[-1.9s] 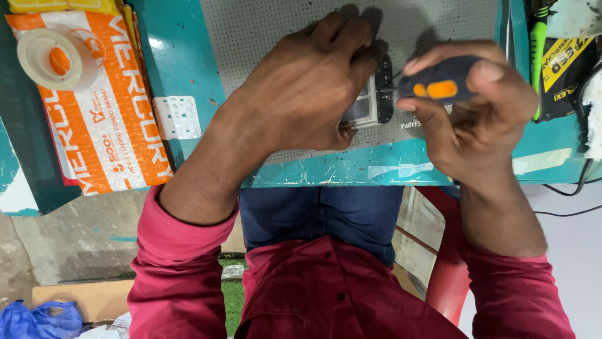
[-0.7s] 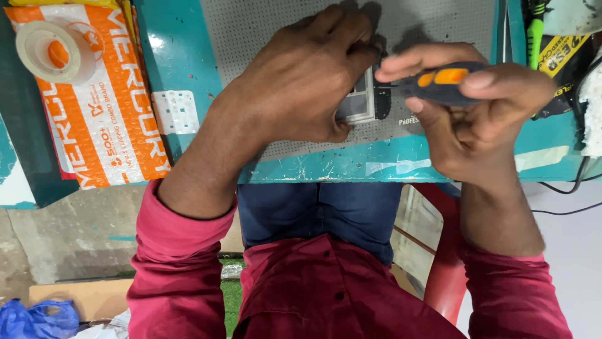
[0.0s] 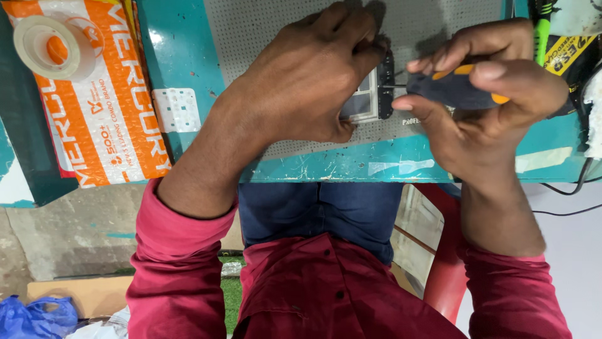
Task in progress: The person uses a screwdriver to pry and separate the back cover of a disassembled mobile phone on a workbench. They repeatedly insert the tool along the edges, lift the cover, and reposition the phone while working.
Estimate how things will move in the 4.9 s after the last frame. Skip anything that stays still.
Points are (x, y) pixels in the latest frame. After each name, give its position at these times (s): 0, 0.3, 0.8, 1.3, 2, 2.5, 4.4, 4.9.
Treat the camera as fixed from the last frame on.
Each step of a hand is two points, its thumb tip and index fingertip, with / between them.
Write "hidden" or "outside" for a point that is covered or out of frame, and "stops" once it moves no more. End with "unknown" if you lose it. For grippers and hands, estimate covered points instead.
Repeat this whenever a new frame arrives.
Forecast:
black and orange screwdriver: (447, 88) (443, 81) (446, 81) (544, 46) (551, 21) (516, 29) (478, 27) (445, 46)
disassembled mobile phone: (362, 92) (362, 93) (363, 92) (357, 84) (328, 40) (316, 23) hidden (324, 94)
left hand: (338, 126)/(371, 54) (338, 125)/(369, 54) (335, 124)/(376, 53) (347, 117)/(383, 64) (358, 35)/(387, 15) outside unknown
right hand: (398, 104)/(472, 71) (404, 105)/(464, 76) (400, 101)/(482, 69) (480, 58)/(539, 29) (514, 32)/(541, 26) (467, 47)/outside (435, 68)/(432, 49) (420, 89)/(423, 82)

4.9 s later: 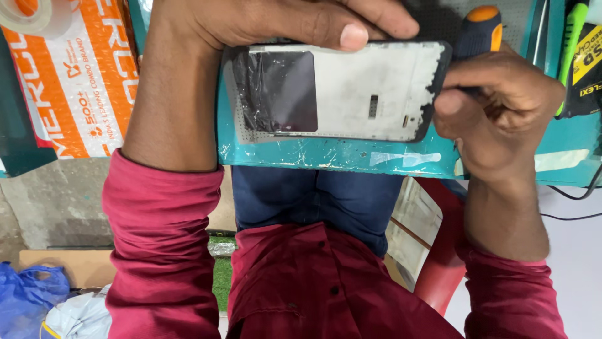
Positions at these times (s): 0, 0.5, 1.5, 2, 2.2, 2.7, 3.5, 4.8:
black and orange screwdriver: (475, 45) (469, 47) (472, 51) (473, 52) (464, 53) (457, 53) (459, 45) (546, 50)
disassembled mobile phone: (337, 91) (334, 99) (337, 103) (339, 104) (339, 105) (337, 103) (337, 96) (393, 23)
left hand: (364, 38)/(401, 24) (356, 56)/(400, 39) (359, 64)/(397, 45) (363, 73)/(403, 49) (358, 74)/(400, 47) (360, 73)/(399, 48) (362, 62)/(399, 39) (365, 28)/(389, 3)
right hand: (443, 92)/(445, 84) (446, 111)/(443, 93) (444, 115)/(445, 97) (446, 114)/(443, 97) (449, 115)/(439, 97) (445, 110)/(434, 91) (450, 96)/(440, 90) (571, 38)/(580, 10)

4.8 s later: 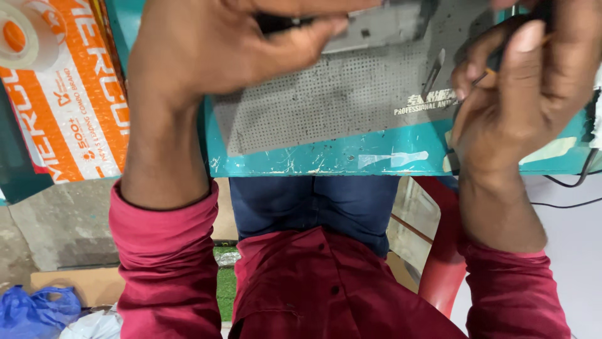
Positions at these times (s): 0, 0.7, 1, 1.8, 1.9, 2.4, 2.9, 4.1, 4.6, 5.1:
black and orange screwdriver: (508, 42) (535, 63) (520, 64) (473, 69) (469, 71) (464, 73) (403, 83) (429, 71) (428, 65) (429, 77)
disassembled mobile phone: (353, 28) (345, 115) (345, 99) (337, 70) stops
left hand: (326, 35)/(347, 10) (320, 154)/(383, 80) (321, 131)/(375, 60) (326, 111)/(358, 17) (325, 113)/(356, 19) (324, 111)/(355, 20) (331, 109)/(362, 24) (329, 113)/(366, 14) (332, 120)/(363, 22) (332, 121)/(372, 22)
right hand: (529, 30)/(536, 1) (548, 67)/(517, 56) (505, 85)/(533, 17) (427, 69)/(585, 55) (426, 72)/(574, 58) (419, 74)/(547, 64) (429, 72)/(402, 79) (414, 72)/(464, 36) (386, 83)/(458, 44) (405, 89)/(457, 67)

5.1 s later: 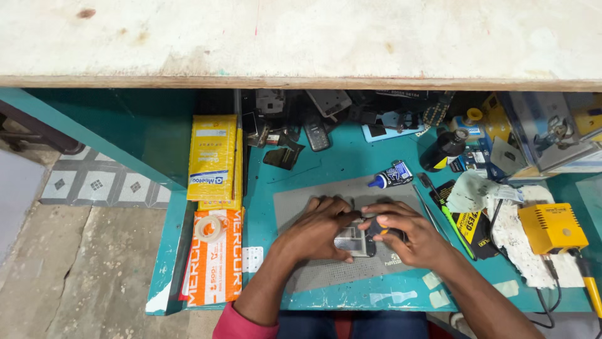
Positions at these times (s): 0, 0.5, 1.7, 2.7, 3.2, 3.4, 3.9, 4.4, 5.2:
black and orange screwdriver: (377, 228) (378, 220) (380, 214) (380, 222) (377, 219) (375, 220) stops
right hand: (375, 240)/(377, 217) (371, 237)/(377, 211) (371, 236)/(384, 201) (367, 242)/(379, 213) (366, 241)/(377, 210) (371, 234)/(377, 212) (362, 238)/(374, 213) (364, 235)/(380, 213) (362, 224)/(381, 212)

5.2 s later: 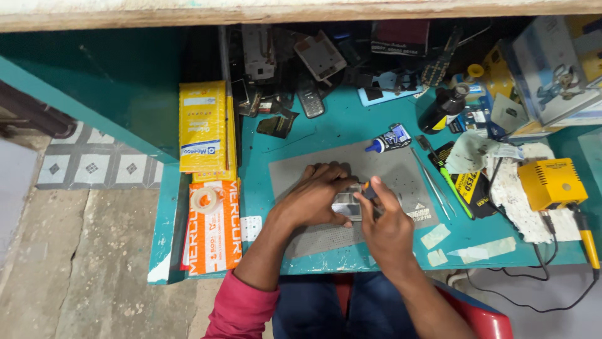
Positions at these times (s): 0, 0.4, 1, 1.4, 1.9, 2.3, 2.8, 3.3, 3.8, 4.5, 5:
black and orange screwdriver: (368, 190) (412, 204) (407, 215) (403, 220) (393, 217) (382, 212) (384, 220) (382, 212) stops
left hand: (345, 229)/(355, 184) (344, 234)/(354, 190) (341, 234)/(350, 190) (341, 236)/(350, 192) stops
right hand: (359, 196)/(378, 183) (390, 206)/(432, 196) (394, 223)/(433, 205) (394, 224)/(425, 208) (385, 225)/(411, 208) (372, 226)/(382, 200) (385, 221)/(383, 212) (384, 220)/(378, 206) (378, 229)/(384, 199) (367, 223)/(390, 203) (378, 228)/(390, 202)

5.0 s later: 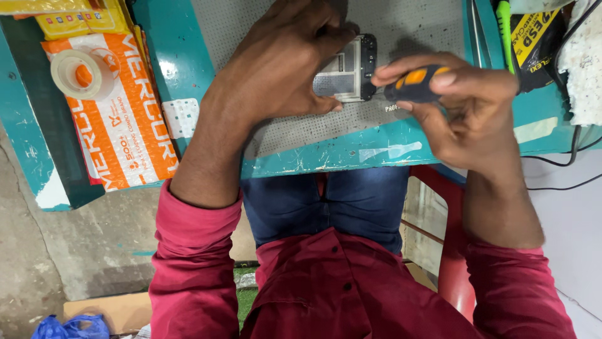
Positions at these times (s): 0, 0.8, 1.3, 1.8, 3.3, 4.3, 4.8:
black and orange screwdriver: (412, 84) (413, 80) (524, 23) (511, 23) (500, 21) stops
disassembled mobile phone: (333, 72) (334, 73) (351, 33) (334, 63) (328, 73) (329, 74) (345, 54)
left hand: (330, 103)/(348, 36) (331, 102)/(352, 37) (343, 40)/(341, 15) (337, 42)/(336, 35) (329, 42)/(333, 36) (330, 43)/(333, 39) (350, 47)/(342, 35)
right hand: (395, 109)/(440, 76) (404, 98)/(434, 61) (482, 48)/outside (471, 47)/(600, 16) (466, 45)/(589, 5) (460, 47)/(586, 2) (464, 46)/(593, 5)

